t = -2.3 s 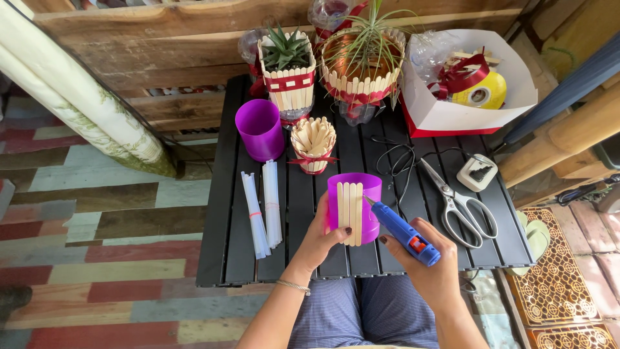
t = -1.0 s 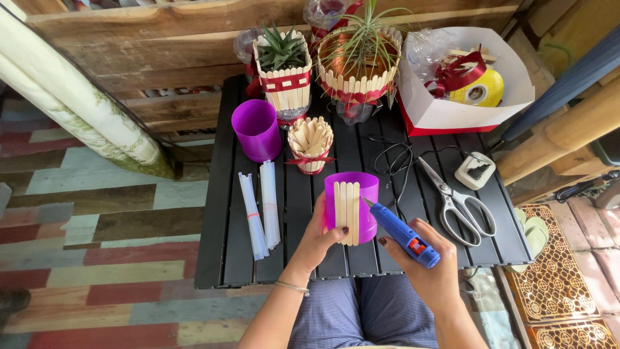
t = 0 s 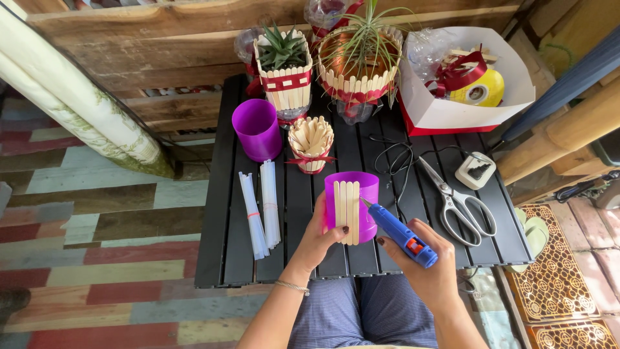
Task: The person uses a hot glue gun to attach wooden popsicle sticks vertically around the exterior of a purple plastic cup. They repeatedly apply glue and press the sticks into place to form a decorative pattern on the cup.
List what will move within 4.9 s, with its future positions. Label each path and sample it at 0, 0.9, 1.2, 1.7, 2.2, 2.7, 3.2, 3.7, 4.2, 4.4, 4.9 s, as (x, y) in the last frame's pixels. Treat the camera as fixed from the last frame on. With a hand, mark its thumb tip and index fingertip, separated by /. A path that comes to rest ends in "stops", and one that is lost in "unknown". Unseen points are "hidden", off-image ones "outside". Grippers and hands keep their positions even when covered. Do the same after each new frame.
blue hot glue gun: (400, 233) (398, 234) (398, 234) (397, 236) (397, 236) (395, 238) (394, 240) stops
left hand: (348, 227)/(340, 187) (347, 225)/(340, 188) (346, 226)/(339, 187) (346, 225)/(338, 187) (344, 224)/(336, 187) (343, 222)/(333, 185) (341, 221)/(332, 185) stops
right hand: (381, 240)/(407, 252) (382, 240)/(409, 254) (382, 241)/(408, 254) (382, 244)/(410, 256) (381, 245)/(410, 256) (380, 247)/(412, 258) (379, 248)/(411, 260) (378, 250)/(407, 260) (376, 252)/(404, 260) stops

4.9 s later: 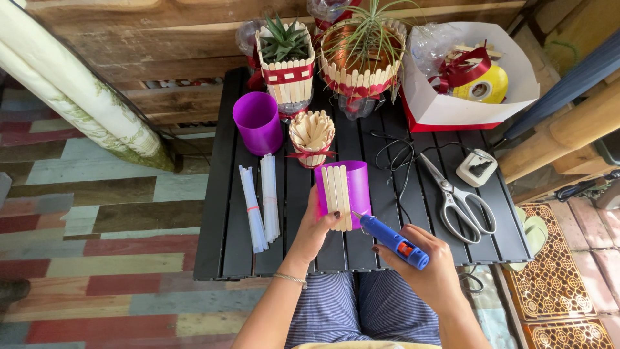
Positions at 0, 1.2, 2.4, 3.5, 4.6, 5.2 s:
blue hot glue gun: (392, 239) (393, 243) (391, 248) (426, 215) (388, 186) (388, 186)
left hand: (339, 212)/(331, 179) (336, 211)/(330, 178) (335, 210)/(327, 177) (336, 214)/(329, 179) (344, 223)/(338, 180) (338, 215)/(336, 180)
right hand: (376, 250)/(404, 259) (377, 252)/(409, 261) (379, 258)/(409, 263) (410, 223)/(413, 215) (380, 147)/(378, 133) (301, 117)/(301, 116)

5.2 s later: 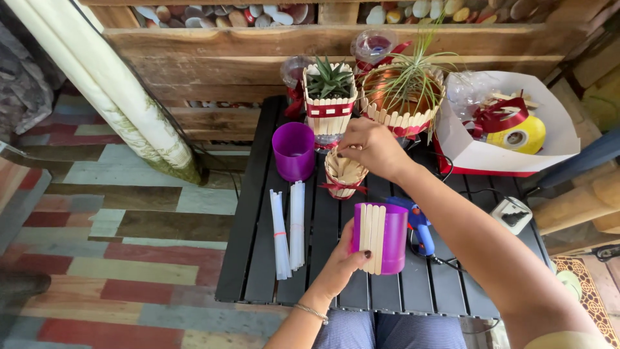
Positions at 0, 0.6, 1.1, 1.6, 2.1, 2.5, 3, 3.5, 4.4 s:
wooden popsicle stick: hidden (354, 151) (399, 224) (397, 245) (393, 259) (409, 248) (403, 255) (408, 247) (394, 245)
left hand: (369, 252)/(367, 216) (372, 252)/(365, 215) (374, 251)/(360, 212) (375, 251)/(362, 211) (375, 251)/(364, 214) (380, 255)/(363, 210) stops
right hand: (339, 152)/(339, 151) (367, 130)/(365, 131) (413, 186)/(416, 184) (427, 215)/(426, 213) (430, 235)/(427, 230) (420, 219)/(415, 209) (415, 223)/(408, 225) (437, 213)/(437, 218) (406, 220)/(400, 204)

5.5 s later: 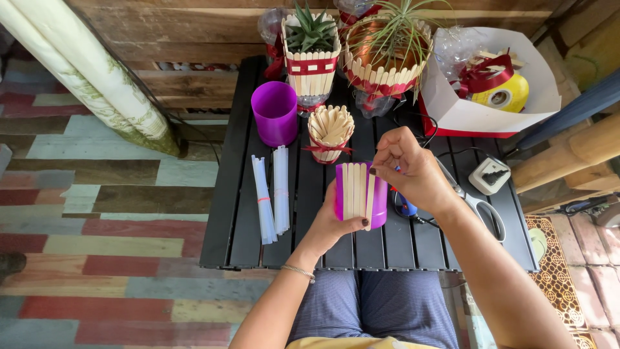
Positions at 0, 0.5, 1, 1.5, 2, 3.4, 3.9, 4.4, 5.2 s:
left hand: (372, 224)/(350, 173) (371, 225)/(351, 175) (372, 226)/(350, 175) (371, 223)/(350, 173) (370, 223)/(349, 173) (374, 225)/(350, 174) (373, 223)/(348, 174) (375, 227)/(349, 175) (380, 235)/(350, 173)
right hand: (374, 170)/(377, 148) (373, 171)/(376, 148) (372, 172)/(374, 148) (372, 173)/(374, 150) (372, 173)/(375, 150) (372, 192)/(374, 187) (370, 198)/(371, 185) (373, 201)/(373, 192) (371, 201)/(372, 190)

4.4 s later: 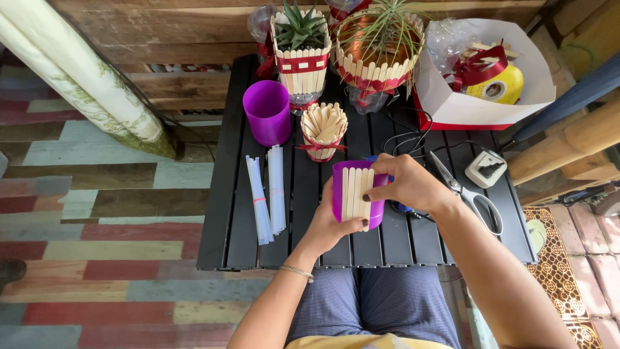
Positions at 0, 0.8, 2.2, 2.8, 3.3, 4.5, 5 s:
left hand: (370, 224)/(344, 172) (376, 233)/(345, 171) (373, 212)/(334, 160) (357, 206)/(357, 194) (363, 200)/(356, 194) (365, 193)/(358, 188) (357, 184)/(345, 187)
right hand: (368, 198)/(367, 189) (366, 198)/(367, 187) (372, 182)/(372, 184) (362, 188)/(363, 193) (370, 200)/(363, 193) (369, 195)/(365, 184) (366, 206)/(379, 206)

